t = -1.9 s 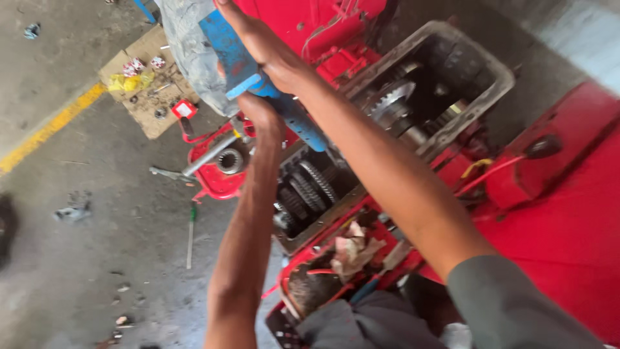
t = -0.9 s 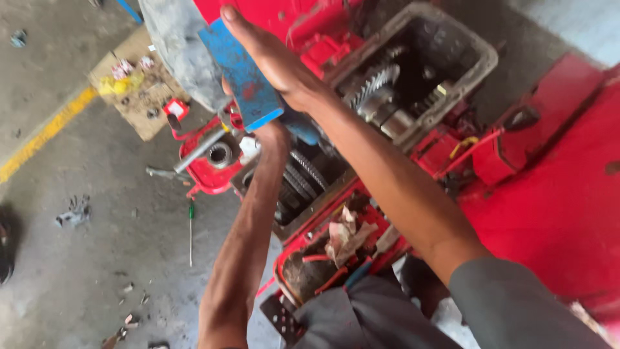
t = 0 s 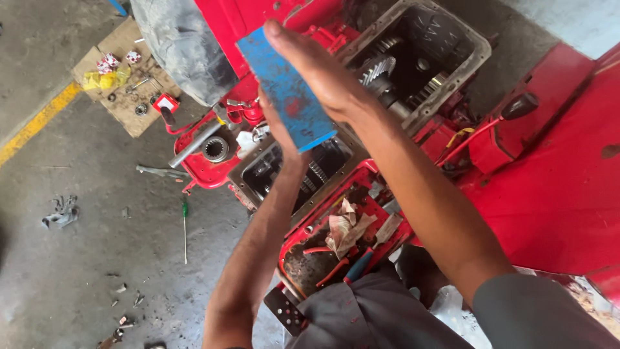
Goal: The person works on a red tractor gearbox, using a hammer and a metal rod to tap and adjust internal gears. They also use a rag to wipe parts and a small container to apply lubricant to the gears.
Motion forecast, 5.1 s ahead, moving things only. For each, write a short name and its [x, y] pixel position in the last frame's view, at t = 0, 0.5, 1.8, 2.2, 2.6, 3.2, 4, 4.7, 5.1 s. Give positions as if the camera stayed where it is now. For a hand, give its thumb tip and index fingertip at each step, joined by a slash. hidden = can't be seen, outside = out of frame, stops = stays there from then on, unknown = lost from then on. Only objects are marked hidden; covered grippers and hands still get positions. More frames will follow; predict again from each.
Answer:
blue metal jack stand post with saddle: [288, 92] [300, 53] [437, 123] [438, 122] [422, 118] [416, 98] [413, 99] [414, 100] [410, 125]
left hand: [269, 99]/[268, 76] [290, 112]/[287, 92] [309, 122]/[311, 127] [298, 117]/[303, 123] [263, 90]/[270, 103] [253, 88]/[262, 99] [260, 97]/[268, 103] [266, 100]/[277, 110] [280, 104]/[294, 103]
right hand: [275, 28]/[259, 61] outside [476, 68]/[448, 71] [477, 67]/[446, 74] [451, 65]/[427, 64] [451, 42]/[428, 48] [447, 47]/[426, 51] [450, 47]/[429, 50] [438, 72]/[417, 78]

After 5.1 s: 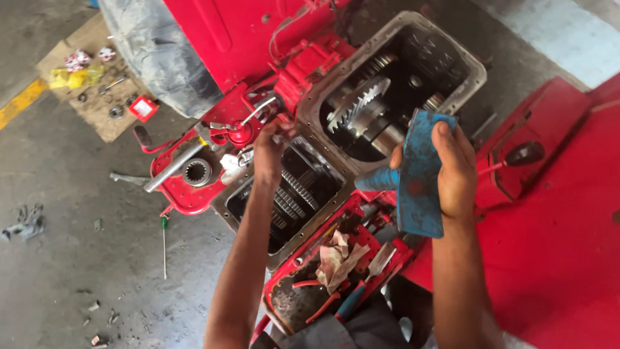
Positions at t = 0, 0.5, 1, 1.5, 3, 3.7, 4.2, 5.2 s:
blue metal jack stand post with saddle: [412, 176] [427, 226] [410, 217] [410, 222] [280, 93] [243, 114] [278, 161] [346, 250]
silver L-shaped socket wrench: [291, 145] [283, 159] [296, 169] [306, 174] hidden hidden [241, 156] [305, 180]
left hand: [268, 127]/[283, 125] [246, 126]/[263, 140] [271, 147]/[284, 156] [282, 155]/[289, 164] [274, 140]/[298, 127] [269, 138]/[277, 135] [211, 139]/[239, 134] [303, 191]/[302, 175]
right hand: [444, 126]/[420, 126] [455, 177]/[434, 183] [437, 171]/[417, 178] [434, 181]/[413, 187] [265, 3]/[254, 32] [206, 65]/[209, 86] [256, 120]/[248, 124] [338, 210]/[323, 206]

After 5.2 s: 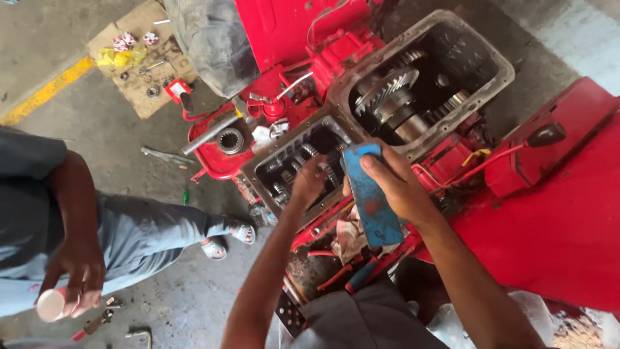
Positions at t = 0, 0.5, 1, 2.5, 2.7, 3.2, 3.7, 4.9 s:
blue metal jack stand post with saddle: [371, 199] [499, 213] [476, 242] [313, 51] [290, 43] [285, 93] [297, 109] [315, 124]
silver L-shaped socket wrench: [329, 156] [352, 169] [325, 150] hidden hidden hidden hidden hidden
left hand: [328, 167]/[328, 153] [362, 170]/[358, 162] [339, 152]/[337, 149] [329, 138]/[334, 129] [328, 136]/[333, 132] [294, 138]/[300, 129] [294, 135]/[301, 126] [315, 119]/[308, 99]
right hand: [368, 160]/[353, 160] [532, 158]/[497, 159] [512, 192]/[481, 208] outside outside/[268, 4] [258, 38]/[257, 57] [269, 40]/[268, 70] [303, 72]/[297, 97]

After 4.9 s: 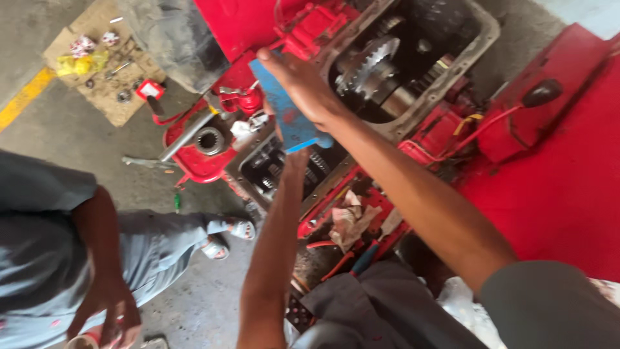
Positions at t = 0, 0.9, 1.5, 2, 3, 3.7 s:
blue metal jack stand post with saddle: [289, 111] [303, 123] [481, 158] [377, 236] [354, 196] [361, 208]
small paper tea cup: [84, 341] [84, 341] [84, 341] [84, 341] [84, 341] [158, 340]
left hand: [291, 105]/[281, 83] [289, 121]/[300, 108] [341, 146]/[330, 132] [357, 213]/[362, 201] [262, 261]/[260, 251] [248, 277]/[247, 263]
right hand: [266, 54]/[266, 84] [292, 86]/[282, 78] [456, 87]/[424, 85] [347, 234]/[342, 221] [305, 246]/[304, 238] [179, 334]/[162, 295]

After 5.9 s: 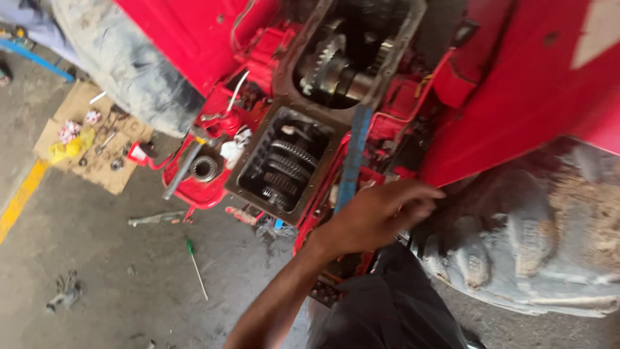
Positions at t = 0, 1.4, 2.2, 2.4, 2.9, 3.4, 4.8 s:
blue metal jack stand post with saddle: [351, 170] [351, 170] [351, 170] [351, 170] [347, 169] [351, 171] [275, 83]
silver L-shaped socket wrench: [294, 132] [277, 111] [277, 128] [276, 128] [272, 118] [274, 109] hidden
left hand: [421, 211]/[432, 193] [299, 129]/[297, 127] [296, 128]/[298, 131] [296, 129]/[298, 131] [277, 122]/[279, 114] [249, 101]/[264, 96] [273, 95]/[261, 82]

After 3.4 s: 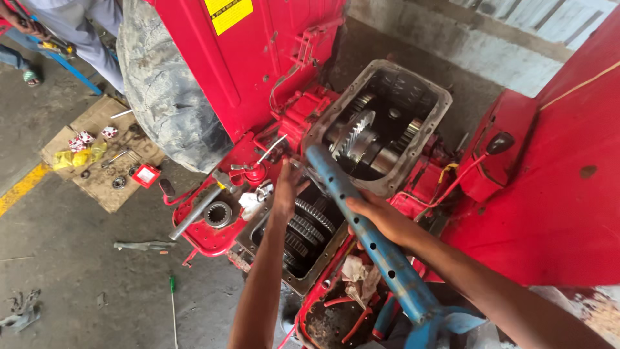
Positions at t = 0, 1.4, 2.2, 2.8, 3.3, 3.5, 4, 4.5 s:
blue metal jack stand post with saddle: [392, 267] [330, 179] [250, 123] [244, 124] [264, 133] [264, 132] [277, 138] [296, 150]
silver L-shaped socket wrench: [305, 172] hidden [321, 186] [318, 186] hidden hidden hidden hidden
left hand: [283, 161]/[296, 156] [309, 161]/[299, 146] [318, 185]/[312, 169] [308, 186]/[302, 171] [284, 204]/[277, 182] [294, 202]/[288, 180] [290, 205]/[287, 185] [299, 202]/[296, 185]
right hand: [351, 200]/[344, 188] [310, 151]/[303, 166] [255, 158]/[248, 131] [237, 157]/[228, 139] [245, 157]/[240, 138] [249, 164]/[245, 144] [265, 177]/[261, 155] [285, 184]/[282, 161]

